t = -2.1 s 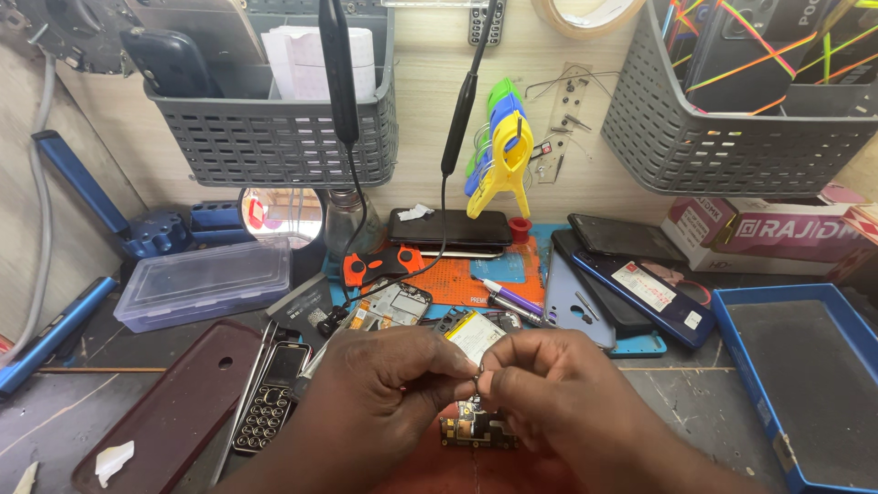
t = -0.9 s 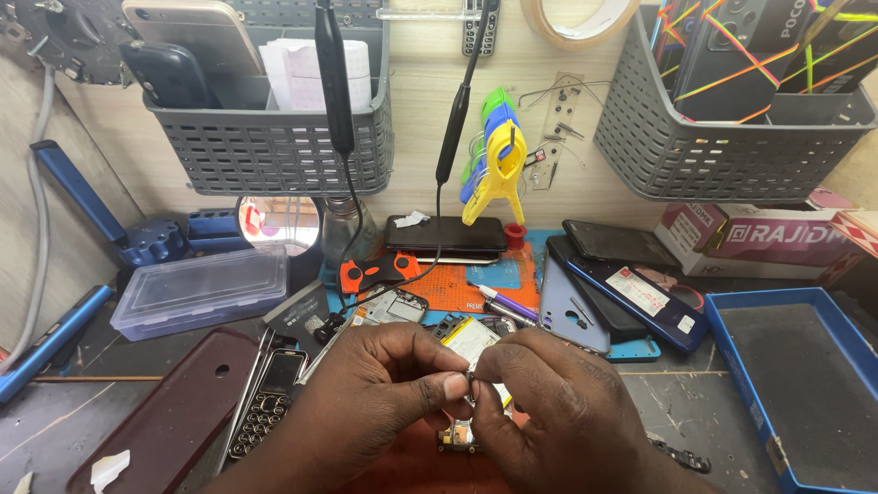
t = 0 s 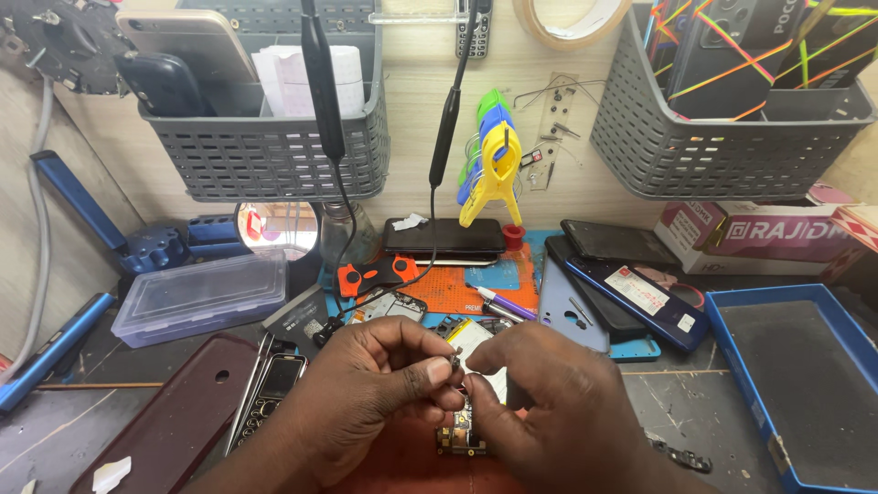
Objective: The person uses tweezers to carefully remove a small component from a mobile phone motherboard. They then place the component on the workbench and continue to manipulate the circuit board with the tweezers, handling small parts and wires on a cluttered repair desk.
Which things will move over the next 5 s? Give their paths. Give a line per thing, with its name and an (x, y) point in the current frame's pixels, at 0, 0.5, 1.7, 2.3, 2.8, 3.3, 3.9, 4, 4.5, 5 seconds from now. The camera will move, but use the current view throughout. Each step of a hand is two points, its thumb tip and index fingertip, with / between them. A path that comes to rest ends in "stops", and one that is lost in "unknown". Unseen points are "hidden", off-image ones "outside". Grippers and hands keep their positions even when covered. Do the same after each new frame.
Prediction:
left hand: (443, 362)/(447, 355) (453, 379)/(460, 377) (454, 381)/(461, 378) (450, 371)/(454, 367) (454, 376)/(460, 377) (455, 371)/(459, 367) stops
right hand: (476, 386)/(484, 370) (474, 390)/(486, 378) (475, 391)/(483, 381) (482, 382)/(489, 372) (473, 390)/(484, 379) (473, 387)/(479, 387) (473, 382)/(484, 374) (474, 380)/(485, 372) stops

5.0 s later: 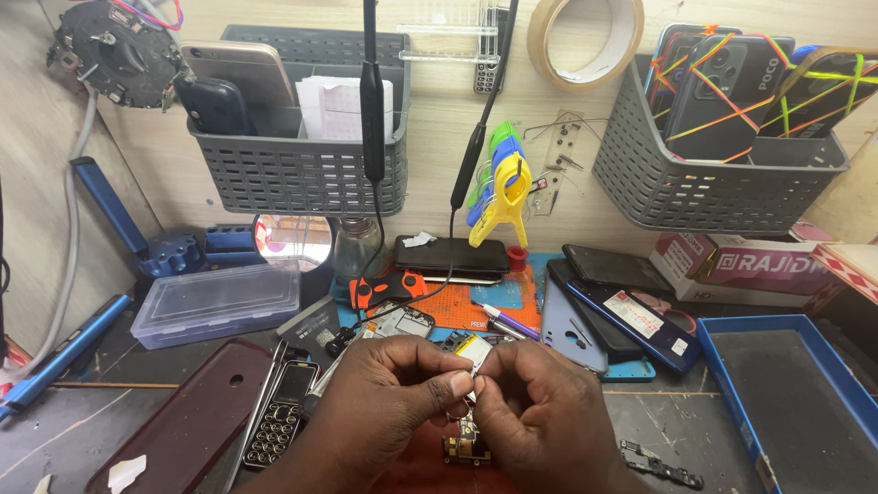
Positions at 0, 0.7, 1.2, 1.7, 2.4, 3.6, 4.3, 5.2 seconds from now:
small black phone component: (475, 373) (462, 373) (465, 384) (471, 381) hidden hidden (444, 369) (469, 366)
long metal tweezers: (262, 408) (262, 408) (262, 408) (262, 408) (262, 408) (519, 281) (576, 361) (584, 378)
left hand: (465, 383)/(468, 377) (453, 371)/(463, 370) (456, 379)/(466, 385) (465, 390)/(472, 395) (450, 413)/(442, 411) (449, 401)/(437, 404) (429, 375)/(434, 357) (458, 373)/(466, 363)
right hand: (480, 386)/(488, 383) (491, 374)/(480, 358) (474, 386)/(469, 390) (482, 379)/(479, 392) (488, 362)/(489, 351) (447, 327)/(450, 300) (504, 383)/(485, 359) (519, 388)/(502, 371)

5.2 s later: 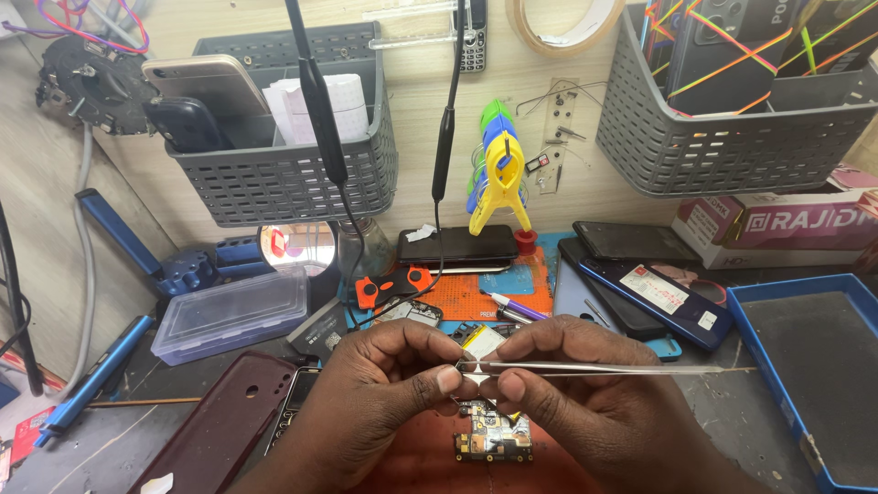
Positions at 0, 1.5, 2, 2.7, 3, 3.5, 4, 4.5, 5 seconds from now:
long metal tweezers: (597, 368) (600, 364) (579, 338) (590, 374) (590, 378) (592, 366) (600, 382) (590, 381) (588, 383)
left hand: (453, 377)/(463, 364) (455, 381)/(463, 371) (458, 382)/(462, 360) (444, 367)/(460, 360) (444, 368)/(456, 360) (449, 373)/(454, 360) (440, 361)/(455, 356) (443, 365)/(461, 363) (449, 373)/(464, 378)
right hand: (514, 388)/(500, 370) (516, 378)/(503, 372) (533, 341)/(514, 353) (510, 388)/(495, 366) (505, 392)/(496, 372) (511, 371)/(506, 366) (508, 389)/(506, 367) (500, 390)/(499, 375) (500, 397)/(503, 388)

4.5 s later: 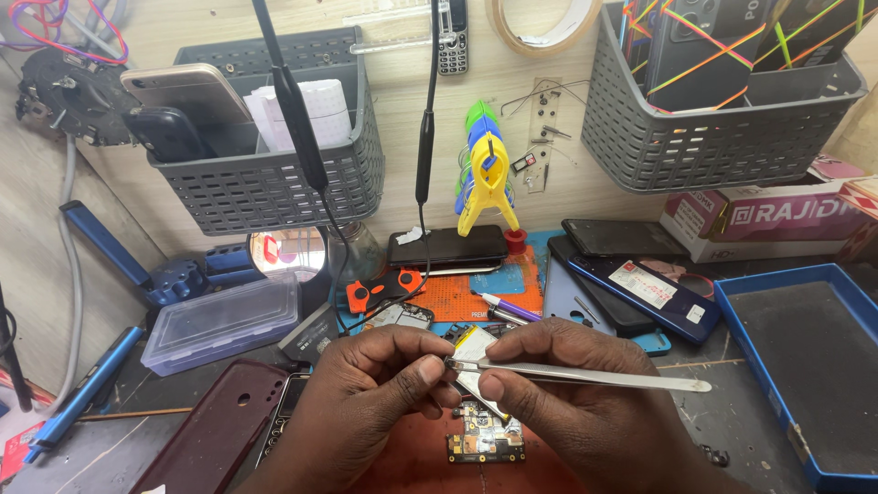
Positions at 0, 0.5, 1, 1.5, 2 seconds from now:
left hand: (435, 363)/(453, 360) (441, 371)/(457, 375) (447, 378)/(452, 368) (450, 382)/(447, 366) (439, 371)/(447, 361)

